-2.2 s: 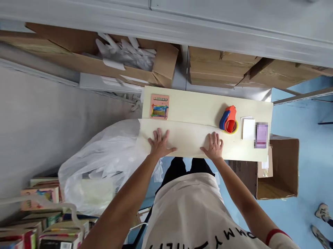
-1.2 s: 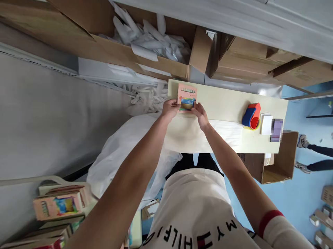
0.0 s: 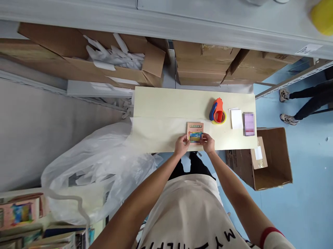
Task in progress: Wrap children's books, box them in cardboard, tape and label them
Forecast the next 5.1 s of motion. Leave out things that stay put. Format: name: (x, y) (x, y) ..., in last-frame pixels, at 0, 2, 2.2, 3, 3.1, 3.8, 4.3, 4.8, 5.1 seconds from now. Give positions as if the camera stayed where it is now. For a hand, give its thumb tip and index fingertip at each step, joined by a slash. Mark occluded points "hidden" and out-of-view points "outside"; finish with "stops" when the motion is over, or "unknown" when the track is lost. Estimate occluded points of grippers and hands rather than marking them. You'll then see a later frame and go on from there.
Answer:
small pink children's book: (195, 133) (195, 135) (188, 133) (189, 133) (190, 132) (184, 129) (183, 131) (194, 129) (183, 125)
white foam wrapping sheet: (172, 135) (171, 134) (179, 134) (180, 133) (181, 133) (177, 131) (179, 132) (191, 129) (182, 125)
left hand: (188, 141)/(188, 135) (190, 132)/(199, 135) (176, 127)/(189, 132) (184, 133)/(183, 132) (185, 133)/(184, 132) (179, 132)/(183, 132) (178, 138)/(178, 135) (191, 136)/(192, 134) (177, 132)/(181, 132)

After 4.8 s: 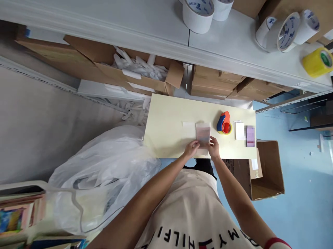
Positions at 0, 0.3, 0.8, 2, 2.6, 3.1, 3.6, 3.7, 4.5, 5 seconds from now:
small pink children's book: (203, 137) (194, 133) (187, 135) (165, 114) stops
white foam wrapping sheet: (200, 137) (193, 133) (187, 135) (165, 114) stops
left hand: (199, 143)/(199, 142) (188, 139)/(190, 139) unknown
right hand: (206, 143)/(208, 137) (190, 143)/(194, 136) (190, 151)/(192, 140) (171, 127)/(173, 119) (174, 137)/(178, 125) (194, 155)/(193, 149) (181, 177)/(180, 170) (174, 185)/(173, 175) outside outside

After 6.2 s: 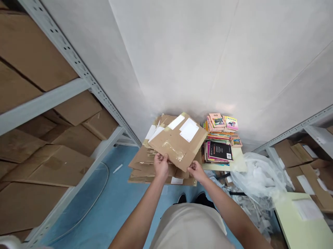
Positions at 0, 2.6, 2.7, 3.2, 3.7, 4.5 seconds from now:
small cardboard box with white labels: (178, 140) outside outside outside outside outside
left hand: (167, 152)/(162, 154) outside outside outside outside (330, 231)/(329, 225)
right hand: (187, 168)/(191, 163) outside outside outside outside outside

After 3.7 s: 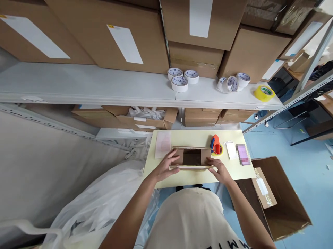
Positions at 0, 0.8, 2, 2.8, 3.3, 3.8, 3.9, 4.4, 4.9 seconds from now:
small cardboard box with white labels: (191, 158) (192, 159) (190, 164) (187, 160) (191, 160) (199, 163) (199, 163) (199, 163) (202, 164)
orange and blue tape dispenser: (216, 145) (216, 145) (216, 145) (216, 143) (216, 148) (215, 156) (214, 156) (208, 158) (211, 159)
left hand: (180, 168)/(181, 156) (175, 162)/(174, 151) (192, 172)/(188, 155) (193, 167)/(189, 154) (197, 169)/(195, 155) (203, 159)/(205, 154) (200, 152)/(204, 151) (193, 154)/(191, 157) (186, 158)/(184, 155)
right hand: (208, 167)/(206, 163) (205, 163)/(207, 149) (205, 164)/(206, 152) (211, 151)/(213, 145) unknown

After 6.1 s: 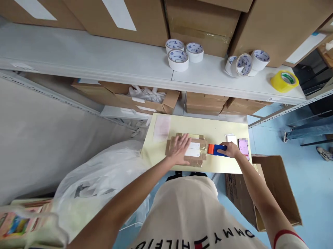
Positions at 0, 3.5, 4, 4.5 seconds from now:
orange and blue tape dispenser: (218, 149) (222, 157) stops
left hand: (190, 162)/(193, 139) (176, 150)/(176, 142) (165, 149)/(167, 139) (176, 161)/(175, 147)
right hand: (217, 150)/(219, 146) (203, 156)/(212, 146) (215, 160)/(214, 151) (200, 166)/(206, 154)

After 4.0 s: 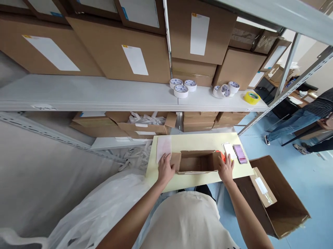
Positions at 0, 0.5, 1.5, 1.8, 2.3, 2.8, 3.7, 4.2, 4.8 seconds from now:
small pink children's book: (164, 147) (164, 147) (164, 147) (164, 147) (165, 147) (162, 148) (199, 153) (202, 157) (201, 158)
white foam wrapping sheet: (164, 147) (164, 147) (164, 147) (164, 147) (165, 147) (162, 148) (199, 153) (202, 157) (201, 158)
small cardboard box with white labels: (196, 162) (197, 163) (200, 157) (202, 156) (203, 158) (202, 158) (198, 161) (199, 159) (201, 159)
left hand: (174, 164)/(174, 155) (187, 173)/(182, 161) (191, 171)/(182, 157) (187, 174)/(179, 160) (166, 153)/(160, 151) (158, 157)/(157, 153) (192, 154)/(193, 150) (192, 158)/(192, 154) (181, 165)/(184, 162)
right hand: (220, 165)/(218, 157) (209, 173)/(211, 162) (198, 167)/(198, 148) (190, 173)/(182, 160) (191, 173)/(183, 163) (190, 174)/(181, 161) (208, 169)/(215, 152) (208, 168)/(214, 151) (219, 167)/(215, 151)

